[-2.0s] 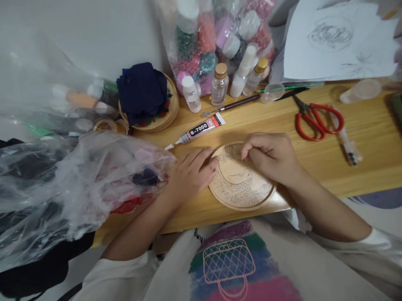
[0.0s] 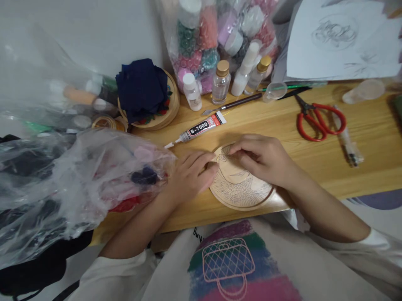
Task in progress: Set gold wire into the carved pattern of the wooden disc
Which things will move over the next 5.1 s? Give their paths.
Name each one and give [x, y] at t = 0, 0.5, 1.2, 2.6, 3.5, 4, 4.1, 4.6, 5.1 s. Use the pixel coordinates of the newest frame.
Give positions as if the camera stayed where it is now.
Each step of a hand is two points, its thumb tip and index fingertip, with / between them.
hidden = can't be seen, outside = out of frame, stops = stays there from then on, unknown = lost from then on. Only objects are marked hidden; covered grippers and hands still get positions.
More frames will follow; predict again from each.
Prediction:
thin gold wire: [227, 156] [226, 155] [225, 155] [279, 156] [280, 155] [282, 157] [281, 156] [278, 157] [278, 157]
right hand: [239, 153]/[229, 157] [237, 154]/[228, 157] [233, 154]/[225, 155] [226, 165]/[217, 159] [226, 164]/[221, 155] [229, 168]/[222, 152] [229, 170]/[221, 153] stops

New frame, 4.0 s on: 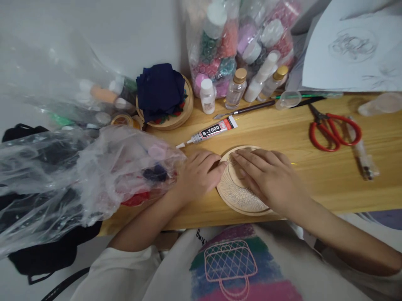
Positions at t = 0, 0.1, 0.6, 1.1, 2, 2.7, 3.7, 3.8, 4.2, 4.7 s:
thin gold wire: [293, 164] [293, 164] [290, 164] [289, 164] [287, 164] [286, 164] [286, 163] [285, 163] [290, 164] [231, 175]
right hand: [238, 172]/[232, 155] [238, 173]/[231, 157] [240, 170]/[231, 157] [241, 171]/[231, 159] [238, 170]/[231, 158] [237, 169]/[230, 157] [238, 172]/[229, 159] [238, 172]/[229, 159] [243, 166]/[232, 157] [240, 158]/[237, 157]

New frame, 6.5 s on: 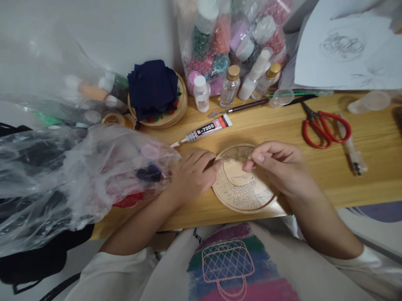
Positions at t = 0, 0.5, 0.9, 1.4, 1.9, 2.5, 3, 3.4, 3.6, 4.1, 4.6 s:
thin gold wire: [244, 161] [242, 161] [243, 162] [243, 159] [243, 159] [252, 152] [257, 150] [260, 148] [256, 150] [254, 151] [259, 150]
right hand: [253, 156]/[252, 160] [252, 155]/[248, 158] [248, 162]/[253, 161] [255, 152]/[249, 155] [252, 155]/[249, 155] [265, 143]/[264, 151] [283, 133]/[281, 144] [272, 140]/[272, 148] [266, 141]/[267, 146] [260, 144]/[264, 146] [269, 138]/[271, 143]

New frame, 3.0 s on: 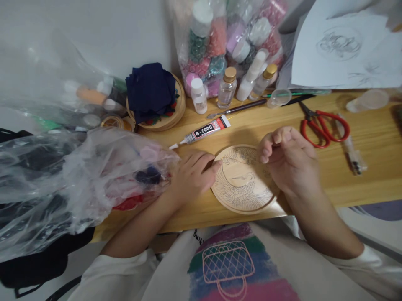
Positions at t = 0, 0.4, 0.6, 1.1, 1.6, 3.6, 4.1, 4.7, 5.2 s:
thin gold wire: [256, 150] [259, 149] [254, 151] [253, 151] [258, 150] [274, 157] stops
left hand: [215, 169]/[219, 165] [215, 169]/[219, 165] [216, 169]/[219, 165] [215, 169]/[219, 165] [215, 169]/[220, 166] [217, 173]/[216, 175] [216, 174]/[212, 177] [211, 188]/[216, 178] [210, 189]/[216, 181]
right hand: [280, 134]/[279, 145] [269, 141]/[270, 149] [263, 143]/[264, 147] [257, 145]/[262, 147] [266, 139]/[268, 144] [377, 194]/[374, 185] unknown

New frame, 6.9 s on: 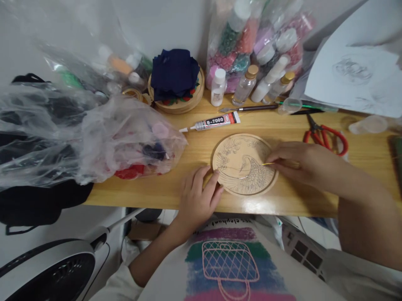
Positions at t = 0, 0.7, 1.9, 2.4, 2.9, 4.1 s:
thin gold wire: [265, 164] [260, 147] [253, 141] [243, 151] [280, 137] [279, 139]
right hand: [271, 163]/[268, 168] [266, 146]/[255, 148] [256, 138]/[248, 141] [249, 151]/[237, 151] [226, 162]/[226, 165] [226, 163]/[224, 163]

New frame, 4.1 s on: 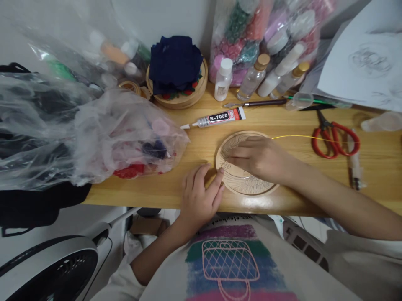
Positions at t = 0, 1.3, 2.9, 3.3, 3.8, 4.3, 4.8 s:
thin gold wire: [286, 136] [284, 135] [267, 145] stops
black tweezers: [318, 107] [318, 107] [318, 107] [317, 108] [353, 102] [317, 129] [262, 170]
left hand: [220, 184]/[222, 170] [215, 182]/[223, 170] [230, 188]/[226, 173] stops
right hand: [231, 162]/[228, 162] [229, 160]/[226, 162] [291, 140]/[283, 139] [319, 111]/[314, 113] [336, 110]/[328, 109] unknown

